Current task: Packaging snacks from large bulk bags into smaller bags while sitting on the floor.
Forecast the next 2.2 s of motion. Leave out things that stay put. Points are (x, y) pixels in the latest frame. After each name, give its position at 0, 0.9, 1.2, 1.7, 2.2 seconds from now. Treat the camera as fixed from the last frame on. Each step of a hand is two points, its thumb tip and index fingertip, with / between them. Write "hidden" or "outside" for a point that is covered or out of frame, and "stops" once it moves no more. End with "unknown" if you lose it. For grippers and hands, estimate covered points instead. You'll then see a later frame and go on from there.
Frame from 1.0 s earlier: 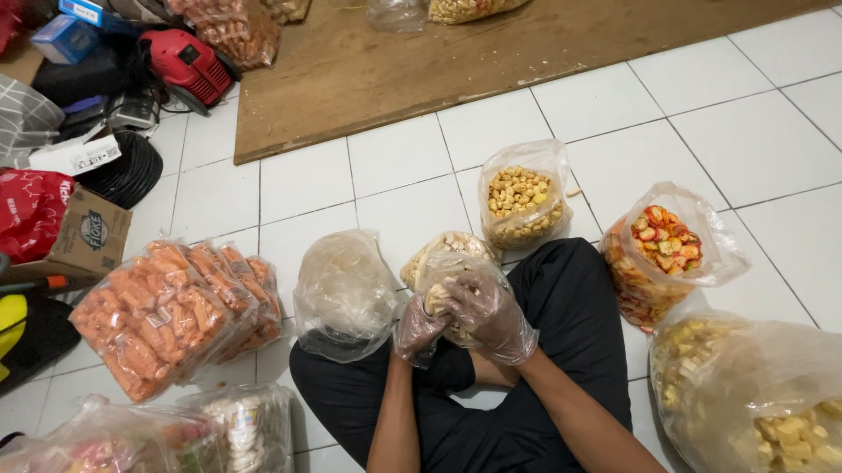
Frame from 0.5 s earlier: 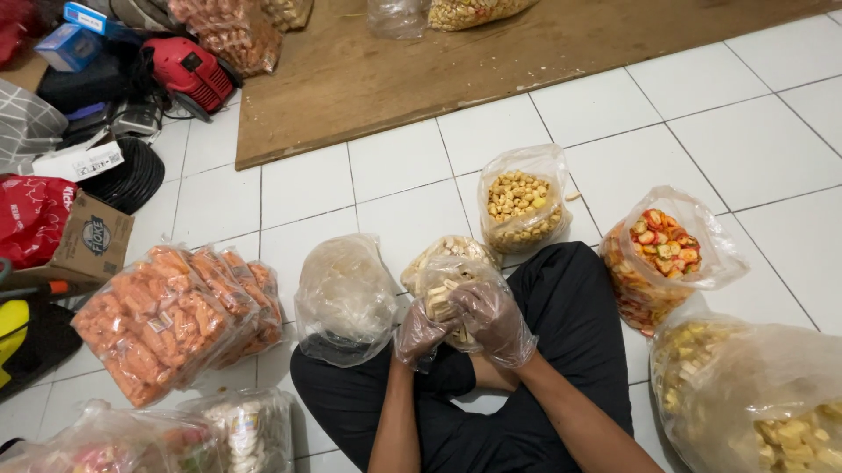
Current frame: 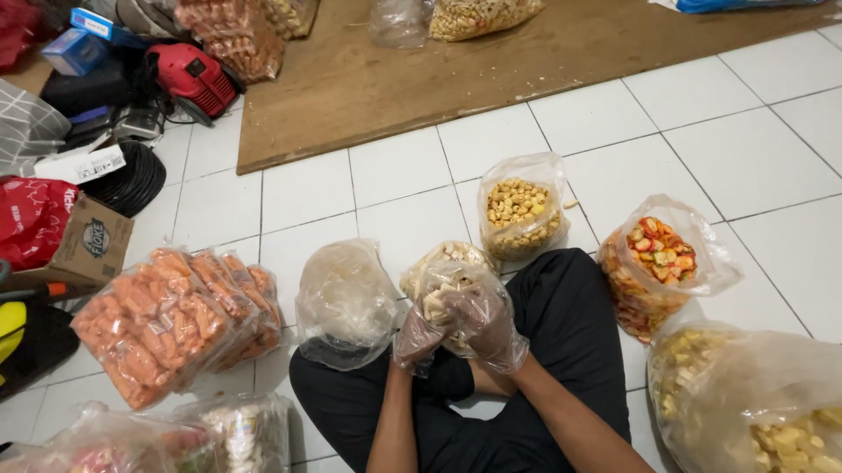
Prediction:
small clear bag of pale stick snacks: (439, 304) (416, 293) stops
left hand: (471, 316)/(452, 295) (462, 314)/(429, 285) (439, 317)/(414, 287) (460, 304)/(429, 288) (432, 314)/(424, 298)
right hand: (441, 308)/(437, 308) (461, 296)/(460, 287) (442, 305)/(440, 294) (438, 297)/(438, 292) (460, 290)/(450, 284)

